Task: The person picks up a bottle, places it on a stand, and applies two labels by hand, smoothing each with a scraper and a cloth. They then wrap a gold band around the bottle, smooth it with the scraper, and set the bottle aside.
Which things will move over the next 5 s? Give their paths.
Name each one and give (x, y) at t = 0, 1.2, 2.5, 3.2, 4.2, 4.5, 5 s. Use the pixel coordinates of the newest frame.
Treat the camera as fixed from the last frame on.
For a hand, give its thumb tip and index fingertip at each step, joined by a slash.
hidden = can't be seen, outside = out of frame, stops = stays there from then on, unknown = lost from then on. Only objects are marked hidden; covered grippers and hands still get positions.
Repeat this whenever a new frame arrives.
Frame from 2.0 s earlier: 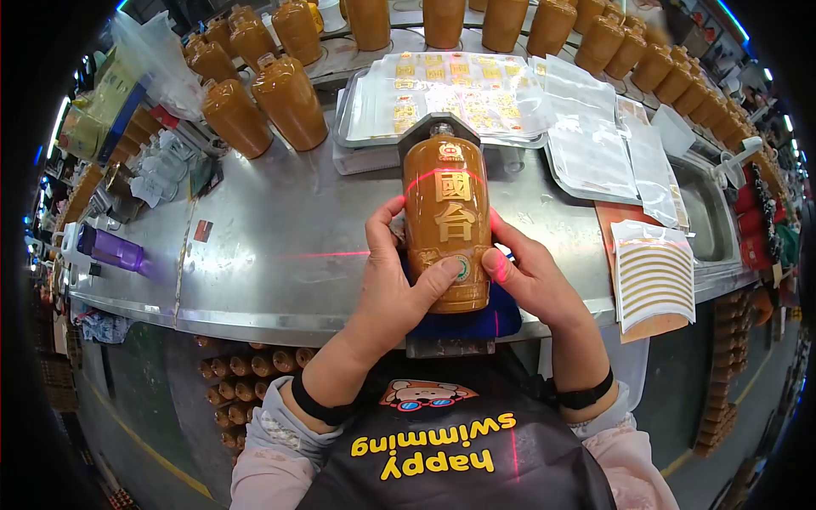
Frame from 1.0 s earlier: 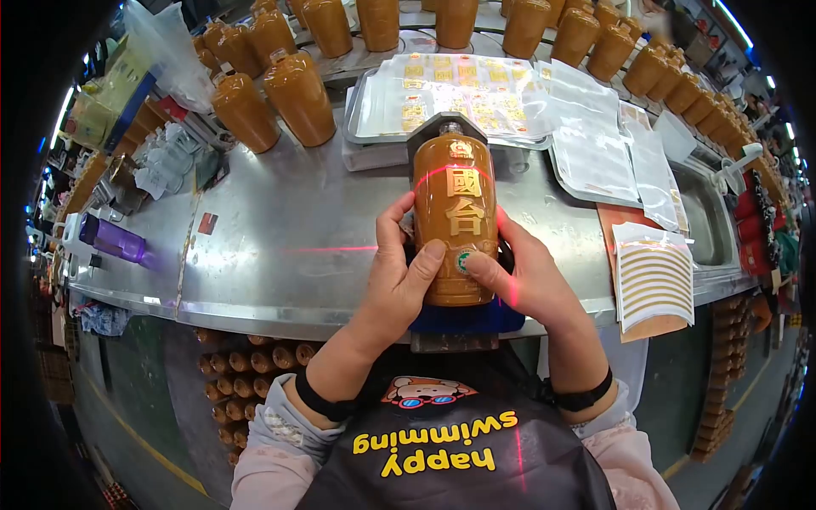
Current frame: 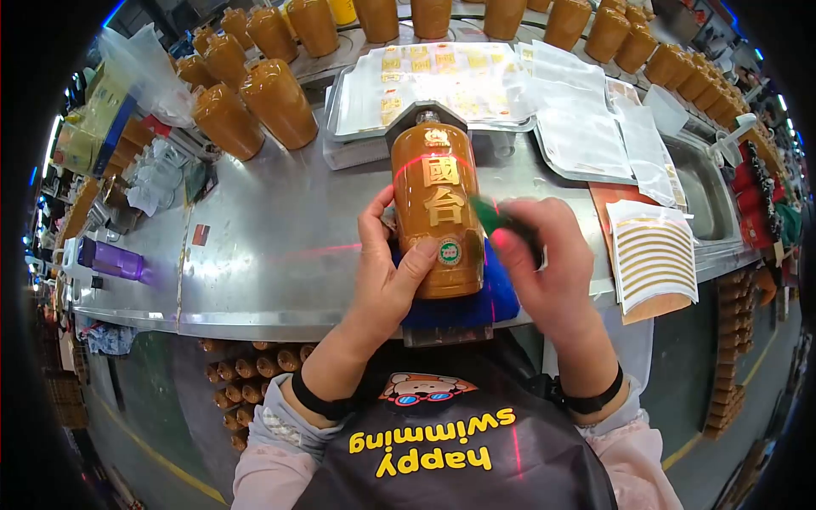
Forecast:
green plastic scraper: (505, 227) (493, 271) (508, 272) (519, 266) (525, 219) (537, 221) (517, 237)
left hand: (429, 238)/(396, 188) (433, 297)/(422, 223) (468, 302)/(456, 240) (441, 300)/(390, 223) (451, 292)/(427, 229) (450, 303)/(474, 263) (454, 297)/(436, 238)
right hand: (500, 239)/(503, 215) (492, 253)/(491, 246) (490, 251)/(491, 246) (521, 245)/(518, 233) (515, 247)/(500, 235) (535, 223)/(524, 199) (493, 250)/(496, 245)

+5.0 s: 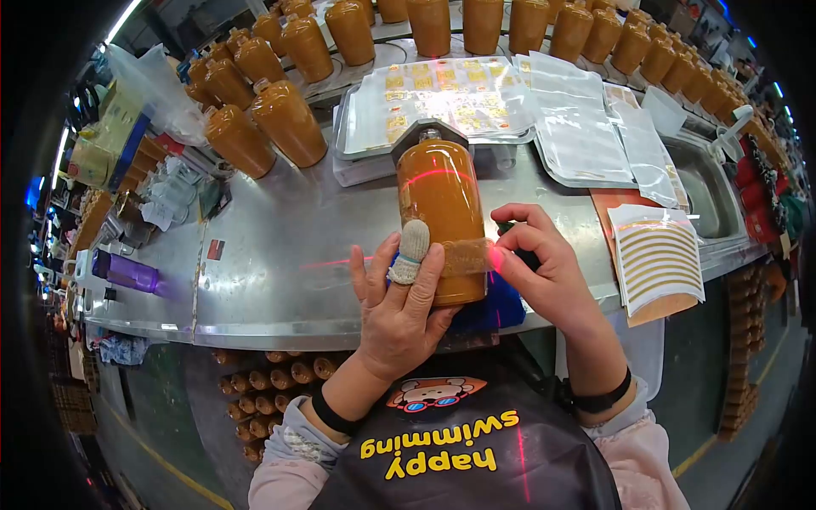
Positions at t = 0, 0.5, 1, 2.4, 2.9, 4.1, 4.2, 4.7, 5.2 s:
brown ceramic bottle with gold characters: (441, 218) (441, 216) (441, 216) (443, 216) (445, 214) (443, 218) (443, 221) (438, 222) (426, 229)
green plastic scraper: (516, 245) (539, 247) (513, 279) (508, 249) (507, 263) (527, 277) stops
left hand: (459, 303)/(440, 248) (472, 299)/(446, 231) (463, 300)/(449, 237) (454, 249)/(406, 195) (466, 298)/(454, 243) (448, 303)/(404, 255) (447, 302)/(403, 256) (444, 303)/(401, 259) (439, 304)/(393, 258)
right hand: (494, 258)/(497, 253) (543, 224)/(547, 206) (503, 262)/(499, 248) (486, 242)/(488, 232) (505, 244)/(507, 234) (530, 271)/(529, 254) (530, 271)/(528, 254) (530, 271)/(527, 257) (528, 262)/(521, 249)

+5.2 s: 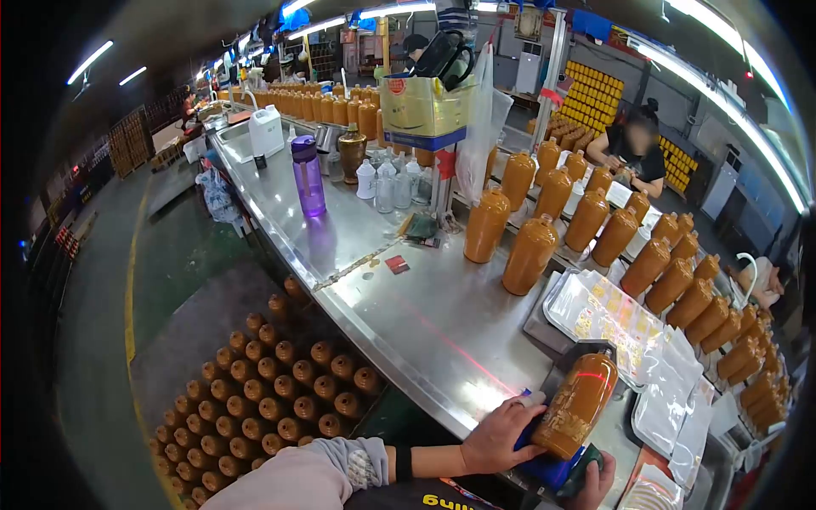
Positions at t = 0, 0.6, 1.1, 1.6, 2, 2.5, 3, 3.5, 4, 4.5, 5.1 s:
brown ceramic bottle with gold characters: (576, 404) (575, 404) (573, 406) (576, 403) (585, 406) (584, 402) (593, 404) (595, 402) (586, 403) stops
green plastic scraper: (584, 468) (585, 467) (585, 467) (584, 470) (583, 469) (593, 453) (590, 460) (608, 438) (602, 444) (610, 447) (610, 435)
left hand: (543, 448)/(544, 404) (541, 446)/(541, 404) (541, 446)/(540, 404) (541, 446)/(542, 403) (557, 457)/(566, 393) (549, 456)/(568, 392) (571, 417)/(585, 399) (581, 424)/(593, 418) (570, 426)/(578, 381) (556, 459)/(587, 450) (549, 454)/(569, 387)
right hand: (590, 461)/(591, 451) (591, 461)/(593, 451) (592, 461)/(595, 454) (591, 462)/(597, 449) (592, 462)/(599, 447) (595, 447)/(600, 429) (593, 451)/(595, 437) (594, 447)/(600, 437) (586, 435)/(591, 436) (617, 441)/(624, 430) (605, 430)/(612, 423)

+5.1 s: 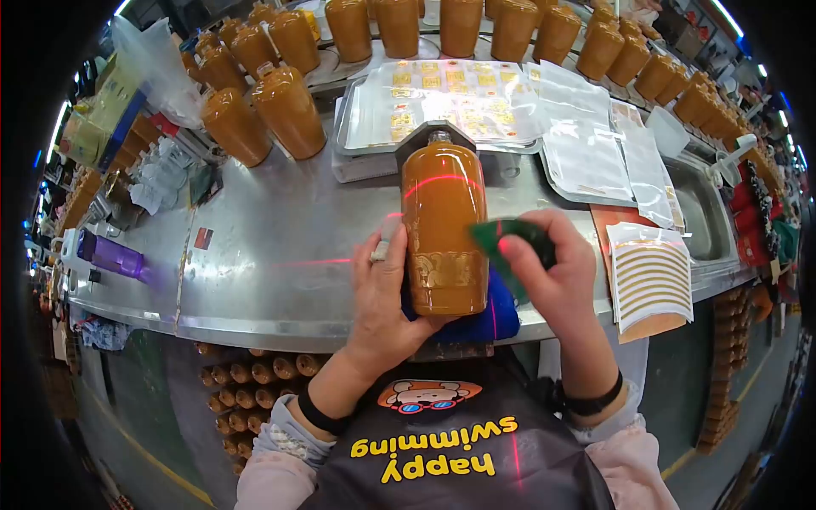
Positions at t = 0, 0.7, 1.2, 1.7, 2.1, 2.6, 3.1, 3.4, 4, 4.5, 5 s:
green plastic scraper: (514, 247) (474, 265) (507, 235) (488, 301) (480, 315) (458, 260) (462, 325) (466, 267) (498, 288) (501, 291) hidden
left hand: (456, 311)/(401, 223) (455, 315)/(395, 224) (454, 316)/(401, 223) (452, 315)/(401, 222) (453, 314)/(402, 224) (451, 312)/(395, 219) (459, 312)/(394, 220) (461, 314)/(399, 223) (448, 318)/(397, 235) (439, 286)/(401, 231) (452, 311)/(406, 238)
right hand: (500, 247)/(506, 229) (472, 265)/(474, 243) (500, 232)/(502, 214) (497, 307)/(486, 285) (485, 325)/(482, 302) (480, 275)/(473, 261) (458, 337)/(453, 316) (464, 253)/(476, 246) (499, 270)/(503, 266) (501, 274)/(503, 275) (661, 309)/(654, 291)

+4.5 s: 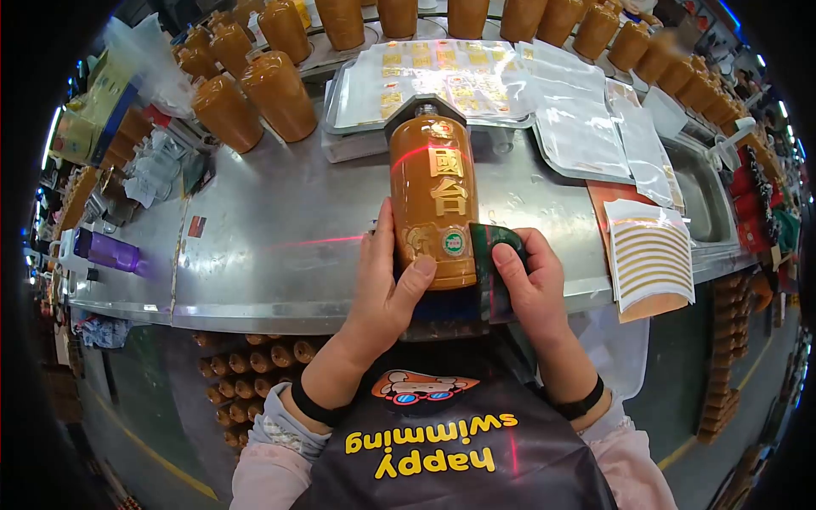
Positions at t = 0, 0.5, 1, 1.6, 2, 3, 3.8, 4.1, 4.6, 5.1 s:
thin gold band strip: hidden hidden (636, 290) (641, 294) (564, 285) (462, 281) stops
left hand: (428, 259)/(390, 206) (443, 284)/(394, 211) (437, 282)/(392, 214) (440, 283)/(405, 217) (436, 292)/(404, 227) (434, 282)/(395, 236) (446, 273)/(399, 215) (443, 273)/(397, 212) (439, 272)/(399, 212) (428, 312)/(440, 306)
right hand: (494, 247)/(497, 248) (662, 288)/(655, 268) (649, 300)/(651, 285) (648, 296)/(652, 297) (591, 285)/(600, 283) (499, 270)/(505, 271) (485, 273)/(499, 272) (467, 281)/(489, 273) stops

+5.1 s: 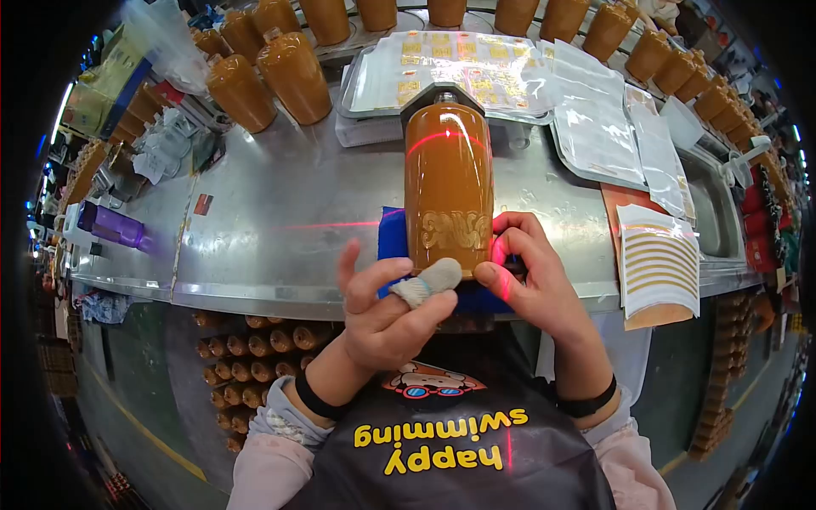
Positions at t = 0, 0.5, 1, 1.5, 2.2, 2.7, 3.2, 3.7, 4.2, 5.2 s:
green plastic scraper: hidden (536, 268) (551, 267) (555, 269) (561, 266) (561, 264) (558, 263) (559, 265) (556, 261) (575, 275)
thin gold band strip: (468, 273) (488, 271) (497, 272) (494, 271) (494, 271) (496, 271) (493, 270) (493, 272) (491, 270) (498, 277)
left hand: (435, 304)/(448, 299) (433, 301)/(447, 304) (439, 300)/(458, 312) (439, 300)/(454, 303) (434, 301)/(446, 304) (440, 297)/(456, 300) (436, 297)/(451, 300) (432, 300)/(448, 305) (429, 296)/(443, 304) (438, 280)/(439, 300)
right hand: (476, 275)/(498, 265) (504, 286)/(513, 273) (522, 281)/(525, 275) (524, 282)/(529, 276) (531, 280)/(536, 276) (531, 275)/(542, 277) (529, 274)/(539, 276) (532, 276)/(542, 281) (526, 277)/(540, 275) (540, 295)/(558, 290)

